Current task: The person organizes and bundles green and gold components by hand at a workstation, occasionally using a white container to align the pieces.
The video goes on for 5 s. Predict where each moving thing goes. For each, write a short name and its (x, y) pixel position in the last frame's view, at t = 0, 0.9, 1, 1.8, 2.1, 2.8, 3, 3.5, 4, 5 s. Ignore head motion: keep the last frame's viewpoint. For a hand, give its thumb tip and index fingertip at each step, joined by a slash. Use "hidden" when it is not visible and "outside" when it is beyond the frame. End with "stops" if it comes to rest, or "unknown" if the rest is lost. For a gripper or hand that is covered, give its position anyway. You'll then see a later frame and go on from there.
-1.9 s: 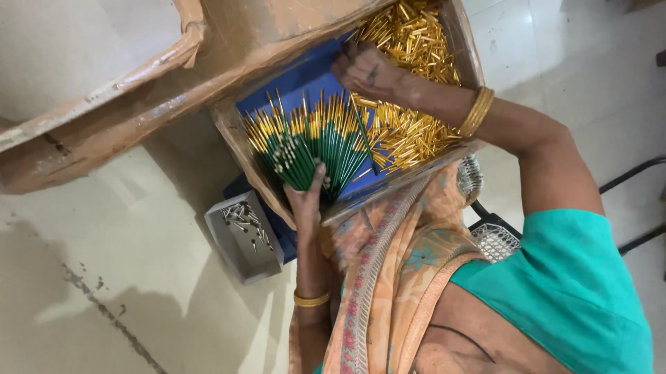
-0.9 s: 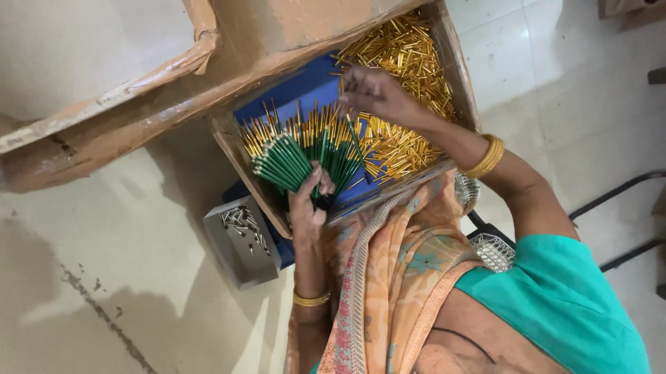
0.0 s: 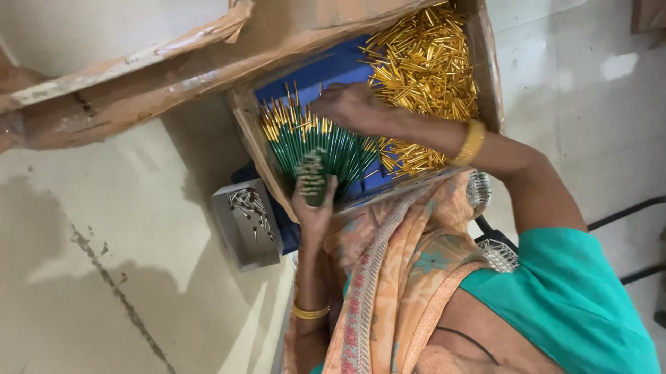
bundle of green brush handles: (312, 179) (321, 164) (347, 172) (316, 153) (338, 163) (315, 157) (317, 156) (307, 169) (314, 157) (310, 161)
left hand: (335, 180)/(324, 171) (346, 165)/(343, 159) (349, 171)/(343, 164) (345, 160)/(345, 149) (346, 169)/(340, 156) (344, 164)/(344, 155) (351, 161)/(349, 155) (331, 177)/(328, 173) (345, 162)/(345, 157) (342, 164)/(340, 153)
right hand: (328, 112)/(316, 107) (363, 108)/(364, 111) (361, 114)/(364, 119) (372, 96)/(369, 98) (360, 105)/(362, 108) (365, 104)/(363, 106) (364, 117)/(363, 117) (370, 64)/(373, 63) (368, 104)/(366, 106) (365, 106)/(359, 110)

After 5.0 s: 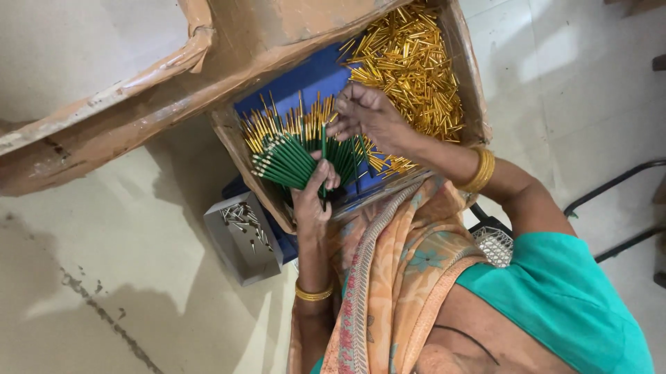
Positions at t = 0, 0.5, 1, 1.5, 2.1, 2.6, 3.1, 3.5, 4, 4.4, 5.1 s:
bundle of green brush handles: (291, 165) (299, 167) (331, 171) (289, 167) (315, 167) (285, 170) (295, 168) (303, 180) (289, 166) (298, 161) (297, 171)
left hand: (324, 165)/(322, 153) (333, 165)/(330, 154) (336, 175)/(332, 170) (319, 168)/(314, 156) (329, 166)/(324, 162) (316, 168)/(312, 158) (326, 165)/(322, 157) (319, 180)/(315, 179) (321, 163)/(318, 155) (331, 161)/(332, 153) (321, 172)/(312, 167)
right hand: (341, 104)/(336, 109) (350, 105)/(347, 109) (344, 110)/(346, 116) (344, 62)/(343, 52) (338, 116)/(340, 122) (328, 81)/(328, 81) (340, 107)/(339, 108) (363, 78)/(349, 74) (351, 74)/(350, 73) (346, 100)/(345, 104) (340, 61)/(354, 52)

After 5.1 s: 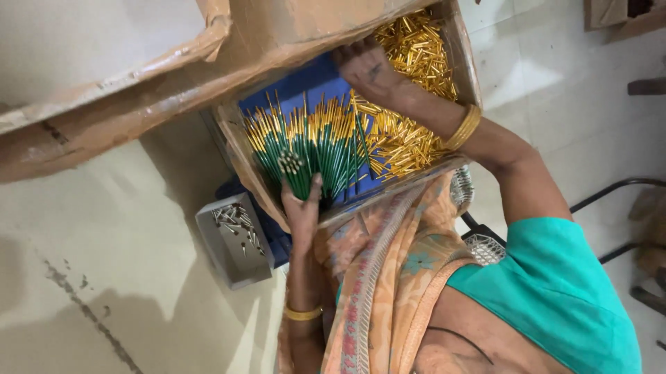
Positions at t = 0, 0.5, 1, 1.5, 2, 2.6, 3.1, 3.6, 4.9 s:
bundle of green brush handles: (295, 173) (293, 161) (301, 166) (323, 171) (293, 179) (287, 170) (306, 168) (289, 178) (291, 172)
gold brush ferrule: hidden (345, 102) (347, 120) (351, 120) hidden hidden hidden hidden hidden
left hand: (318, 175)/(310, 170) (325, 164)/(322, 154) (333, 169)/(330, 161) (338, 163)/(333, 159) (316, 177)/(310, 172) (317, 173)/(314, 163) (333, 165)/(333, 161) (313, 173)/(311, 167) (324, 173)/(315, 161)
right hand: (341, 67)/(355, 59) (350, 88)/(347, 92) (350, 104)/(351, 108) (351, 111)/(354, 114) (371, 55)/(364, 54) (347, 74)/(346, 71) (345, 118)/(345, 122) (364, 44)/(367, 41) (352, 74)/(350, 70)

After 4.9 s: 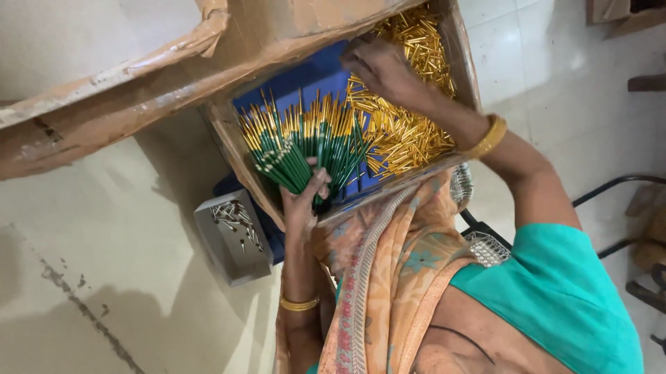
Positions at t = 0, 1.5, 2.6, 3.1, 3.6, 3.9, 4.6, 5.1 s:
bundle of green brush handles: (287, 170) (296, 158) (290, 172) (296, 157) (297, 175) (292, 165) (317, 171) (289, 167)
left hand: (320, 171)/(312, 159) (325, 159)/(326, 149) (314, 173)/(304, 163) (327, 161)/(328, 151) (317, 174)/(311, 167) (316, 167)/(315, 156) (325, 169)/(322, 167) (320, 167)/(316, 155)
right hand: (347, 70)/(346, 66) (346, 92)/(343, 92) (356, 52)/(355, 51) (346, 101)/(345, 102) (333, 71)/(337, 75) (328, 75)/(337, 79) (346, 100)/(345, 107) (334, 78)/(332, 74)

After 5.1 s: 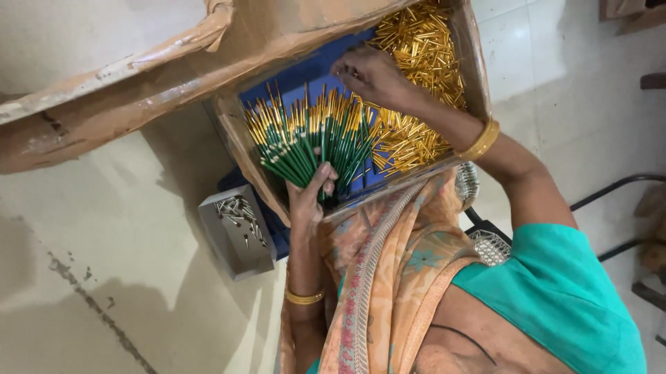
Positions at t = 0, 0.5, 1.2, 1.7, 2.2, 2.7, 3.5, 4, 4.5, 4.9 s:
bundle of green brush handles: (295, 164) (301, 161) (329, 167) (313, 167) (301, 161) (298, 167) (284, 165) (331, 151) (304, 170) (292, 167)
left hand: (325, 165)/(322, 152) (334, 163)/(335, 153) (339, 163)/(338, 159) (338, 157)/(333, 150) (331, 160)/(332, 151) (307, 160)/(302, 154) (312, 160)/(310, 152) (348, 153)/(342, 141) (329, 175)/(327, 165) (313, 168)/(310, 160)
right hand: (340, 74)/(339, 70) (349, 101)/(350, 104) (346, 118)/(344, 119) (350, 110)/(337, 121) (349, 121)/(344, 126) (478, 52)/(471, 55) (487, 59)/(487, 74) (502, 61)/(490, 84) (490, 68)/(493, 66) (387, 78)/(386, 71)

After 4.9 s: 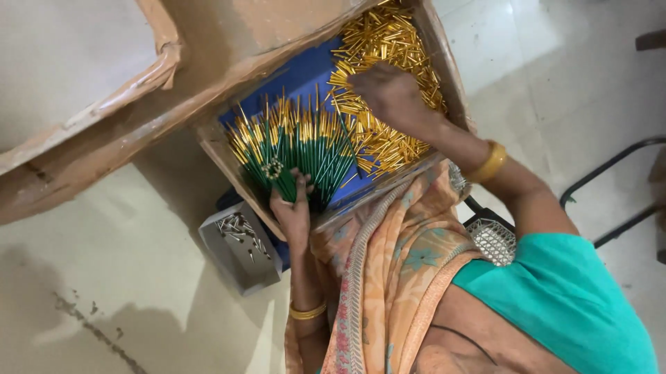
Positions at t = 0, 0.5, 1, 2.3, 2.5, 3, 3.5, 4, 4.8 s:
bundle of green brush handles: (280, 180) (276, 173) (291, 164) (281, 174) (288, 171) (311, 179) (290, 168) (288, 162) (286, 177)
left hand: (300, 178)/(297, 170) (303, 171)/(297, 155) (318, 167)/(322, 157) (313, 173)/(311, 161) (318, 173)/(319, 162) (324, 177)/(322, 176) (314, 168)/(315, 160) (316, 166)/(319, 155) (311, 177)/(308, 165)
right hand: (360, 84)/(358, 78) (356, 62)/(345, 54) (344, 96)/(342, 98) (324, 96)/(325, 96) (329, 111)/(328, 114) (337, 109)/(336, 107) (351, 73)/(334, 62) (329, 104)/(328, 106) (313, 87)/(319, 89)

